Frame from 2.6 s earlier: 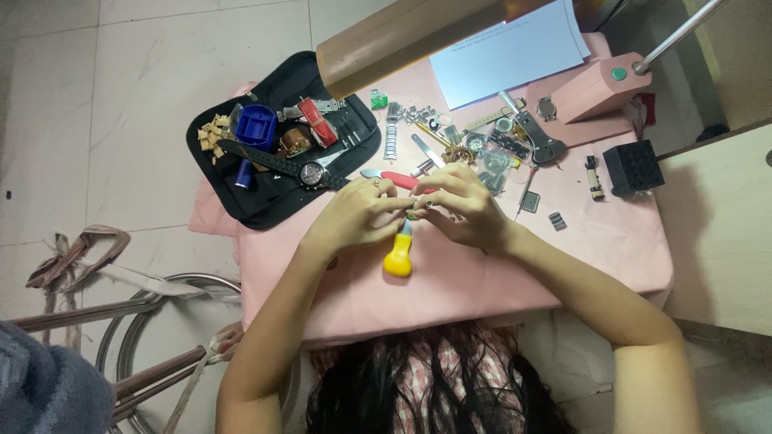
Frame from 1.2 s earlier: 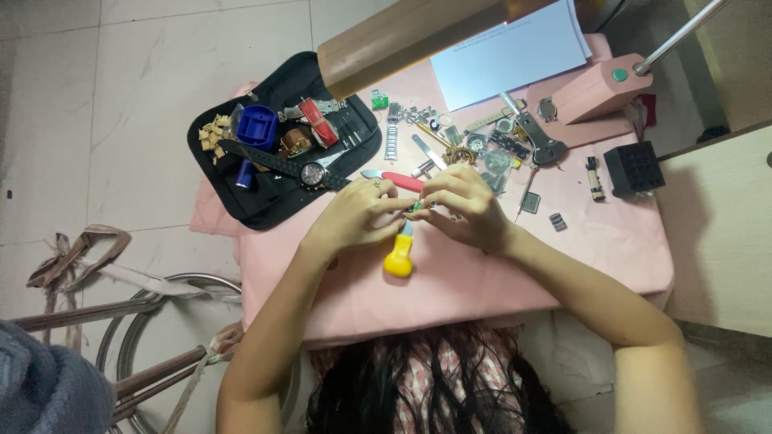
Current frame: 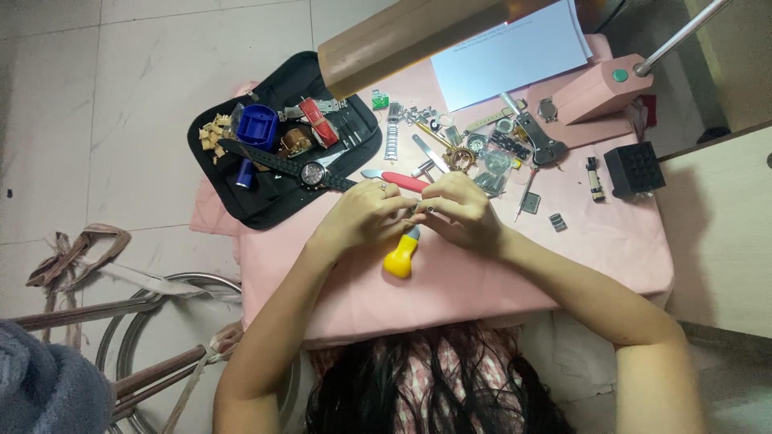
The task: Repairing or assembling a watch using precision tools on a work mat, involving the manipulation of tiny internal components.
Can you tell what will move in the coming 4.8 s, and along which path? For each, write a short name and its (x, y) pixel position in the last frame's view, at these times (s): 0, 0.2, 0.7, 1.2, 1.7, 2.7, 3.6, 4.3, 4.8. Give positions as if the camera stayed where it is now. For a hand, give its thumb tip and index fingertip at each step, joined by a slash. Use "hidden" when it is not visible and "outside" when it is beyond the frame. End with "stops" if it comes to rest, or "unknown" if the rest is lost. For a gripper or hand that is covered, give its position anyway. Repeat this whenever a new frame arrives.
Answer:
left hand: (413, 222)/(416, 205) (412, 222)/(416, 204) (410, 223)/(417, 205) (409, 223)/(418, 207) (410, 223)/(415, 209) (401, 228)/(419, 215) (411, 224)/(414, 216) (392, 221)/(416, 219) (394, 222)/(420, 217)

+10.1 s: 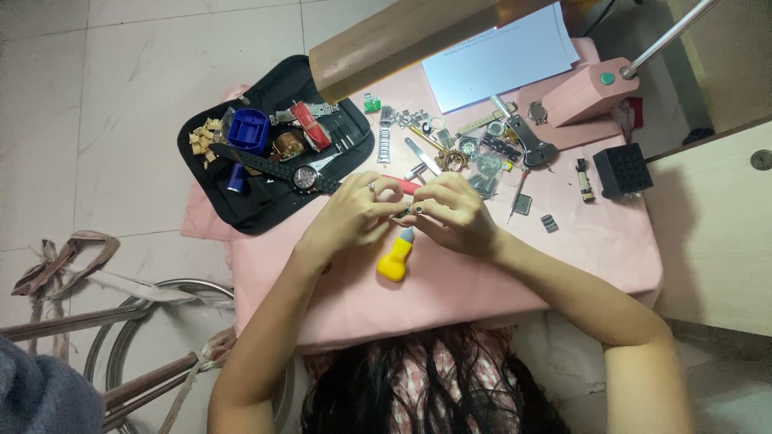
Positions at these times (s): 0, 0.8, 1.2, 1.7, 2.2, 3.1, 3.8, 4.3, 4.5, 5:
right hand: (407, 211)/(417, 213) (403, 219)/(405, 217) (400, 222)/(403, 219) (400, 220)/(401, 217) (400, 223)/(401, 219) (401, 222)/(402, 218) (402, 221)/(401, 218) (401, 222)/(402, 218) (400, 221)/(402, 219) (399, 218)/(408, 219)

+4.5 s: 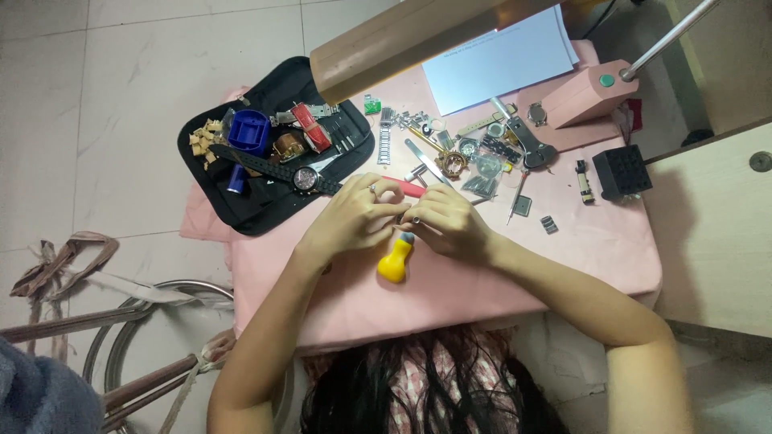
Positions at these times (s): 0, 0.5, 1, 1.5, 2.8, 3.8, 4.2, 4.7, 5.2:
thin metal precision screwdriver: (414, 221) (415, 218) (416, 217) (416, 218) (416, 219) (419, 221) (414, 208) (420, 182) (419, 185)
left hand: (394, 225)/(408, 210) (393, 226)/(407, 211) (390, 221)/(403, 207) (373, 171)/(370, 173) (379, 179)/(373, 188) (388, 185)/(391, 177) (394, 188)/(394, 166) (405, 205)/(405, 170) (409, 213)/(413, 179)
right hand: (400, 222)/(402, 220) (399, 219)/(408, 220) (399, 219)/(405, 219) (399, 221)/(406, 218) (399, 223)/(404, 221) (403, 224)/(406, 221) (416, 215)/(417, 214) (419, 190)/(415, 176) (419, 193)/(412, 180)

